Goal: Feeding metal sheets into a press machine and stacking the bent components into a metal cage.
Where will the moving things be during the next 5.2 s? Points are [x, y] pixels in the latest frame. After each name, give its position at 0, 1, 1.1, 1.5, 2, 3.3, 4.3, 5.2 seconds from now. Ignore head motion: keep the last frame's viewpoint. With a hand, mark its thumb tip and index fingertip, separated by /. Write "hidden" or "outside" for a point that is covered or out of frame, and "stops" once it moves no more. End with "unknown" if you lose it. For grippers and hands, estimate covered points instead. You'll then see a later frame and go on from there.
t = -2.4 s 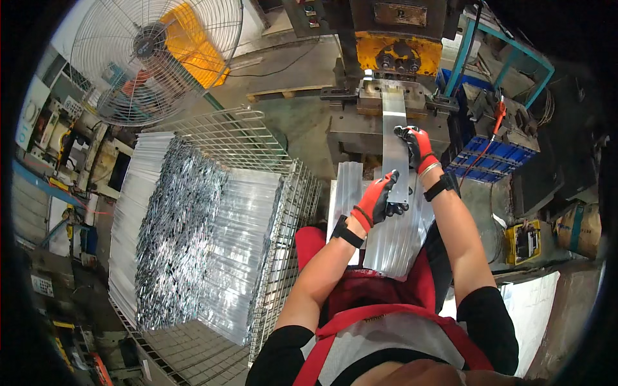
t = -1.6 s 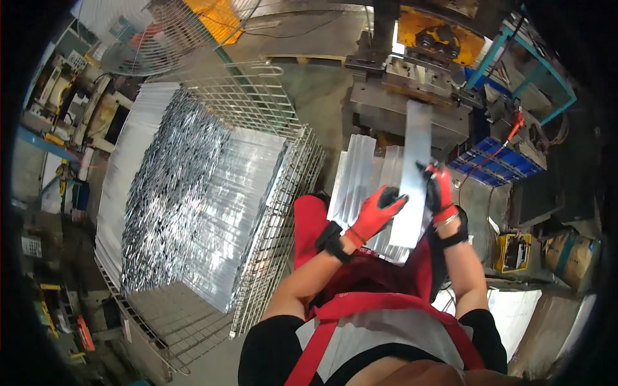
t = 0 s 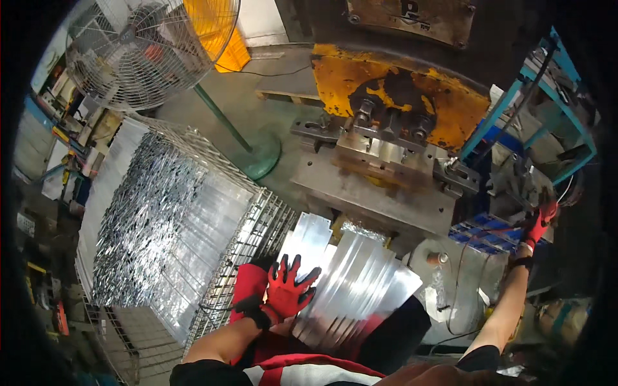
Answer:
red air blow gun: [547, 205] [399, 203] [389, 206] [411, 211] [410, 210] [405, 225] [524, 183] [531, 205]
right hand: [540, 209]/[539, 206] [396, 223]/[417, 216] [387, 227]/[409, 219] [405, 232]/[428, 226] [405, 232]/[427, 225] [399, 245]/[420, 239] [515, 191]/[529, 183] [403, 327]/[402, 317]

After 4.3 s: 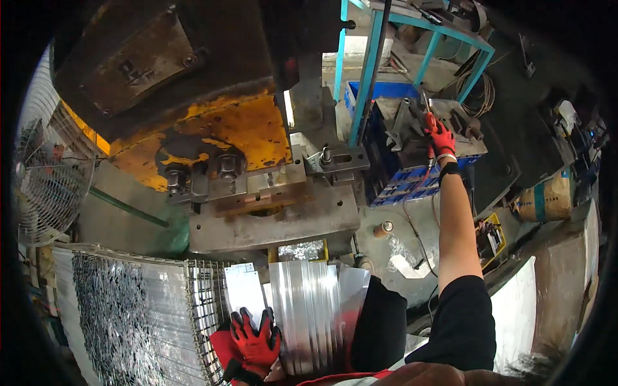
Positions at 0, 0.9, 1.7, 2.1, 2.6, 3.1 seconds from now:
red air blow gun: [430, 120] [441, 139] stops
flat silver metal strip: hidden [296, 320] [292, 327] [309, 304] [281, 277] [274, 253]
left hand: [277, 335]/[266, 315] [318, 350]/[286, 330] [293, 356]/[290, 340] [311, 349]/[309, 350] [283, 336]/[312, 339] [271, 308]/[302, 316]
right hand: [425, 131]/[436, 116] [375, 323]/[369, 314] [327, 336]/[321, 321] [316, 306]/[318, 304] [288, 272]/[291, 269] [286, 240]/[282, 242]

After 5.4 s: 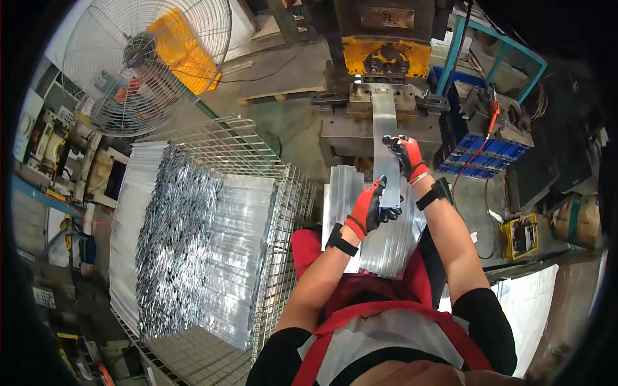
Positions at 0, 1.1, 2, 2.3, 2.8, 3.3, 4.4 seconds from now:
flat silver metal strip: [386, 146] [378, 219] hidden hidden hidden hidden hidden
flat silver metal strip: hidden hidden [381, 217] [379, 217] [396, 207] [394, 173] [384, 146]
left hand: [378, 179]/[394, 187] [373, 247]/[367, 249] [375, 239]/[359, 235] [387, 249]/[367, 228] [373, 242]/[391, 244] [378, 213]/[396, 218] [380, 177]/[390, 184]
right hand: [392, 139]/[386, 140] [388, 220]/[382, 216] [412, 222]/[403, 219] [411, 221]/[401, 218] [404, 214]/[378, 203] [402, 171]/[402, 168] [390, 135]/[389, 140]

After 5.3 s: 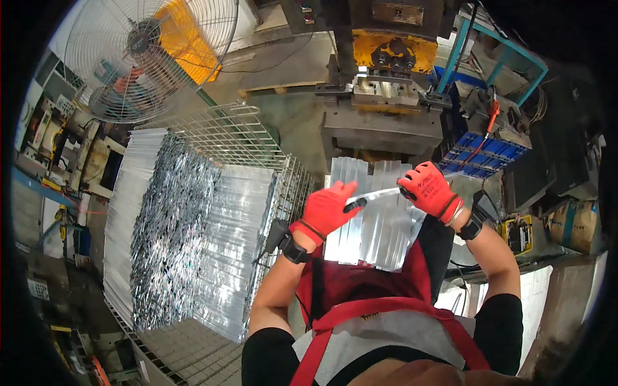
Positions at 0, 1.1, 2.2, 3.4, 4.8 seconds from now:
flat silver metal strip: [396, 190] [389, 141] [401, 156] hidden hidden
flat silver metal strip: hidden hidden hidden [380, 213] [389, 137]
left hand: [357, 206]/[354, 184] [383, 167]/[390, 170] [399, 195]/[402, 199] [387, 239]/[371, 228] [382, 167]/[392, 173]
right hand: [409, 194]/[402, 181] [395, 129]/[393, 132] [409, 153]/[405, 149] [415, 213]/[407, 208] [393, 130]/[386, 131]

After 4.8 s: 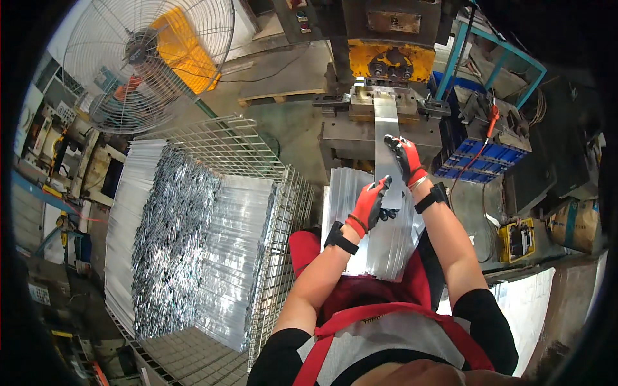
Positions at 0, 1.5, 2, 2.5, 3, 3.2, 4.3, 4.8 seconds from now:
flat silver metal strip: [388, 148] [396, 198] [394, 155] [387, 151] [386, 156] [390, 151] hidden hidden
left hand: [381, 178]/[392, 183] [362, 222]/[359, 207] [385, 187]/[401, 193] [382, 179]/[391, 180] [381, 178]/[390, 182] [383, 183]/[394, 180] [363, 249]/[344, 237] [386, 250]/[375, 240]
right hand: [392, 140]/[386, 141] [402, 202]/[397, 184] [397, 138]/[403, 148] [393, 133]/[392, 135] [393, 136]/[388, 137] [397, 134]/[393, 137] [420, 222]/[407, 219] [424, 222]/[411, 220]

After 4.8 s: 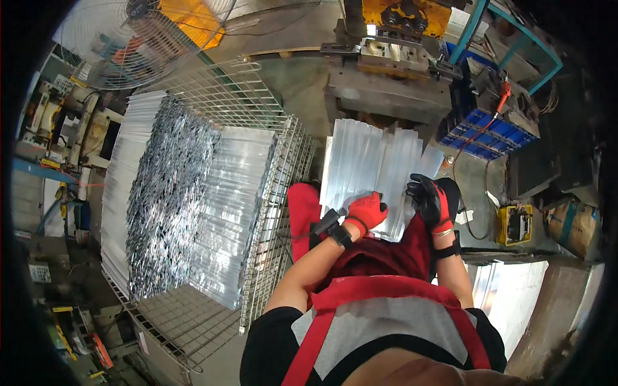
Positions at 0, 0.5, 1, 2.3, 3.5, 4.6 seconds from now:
flat silver metal strip: [393, 180] [403, 149] [403, 122] [394, 107] stops
left hand: [387, 207]/[376, 196] [384, 185]/[406, 193] [392, 159]/[411, 170] [391, 130]/[399, 139] [390, 137]/[406, 147] [391, 130]/[403, 139]
right hand: [428, 180]/[415, 178] [414, 153]/[401, 146] [409, 120]/[408, 118] [400, 94]/[397, 97] [403, 97]/[407, 104] [409, 91]/[406, 93]

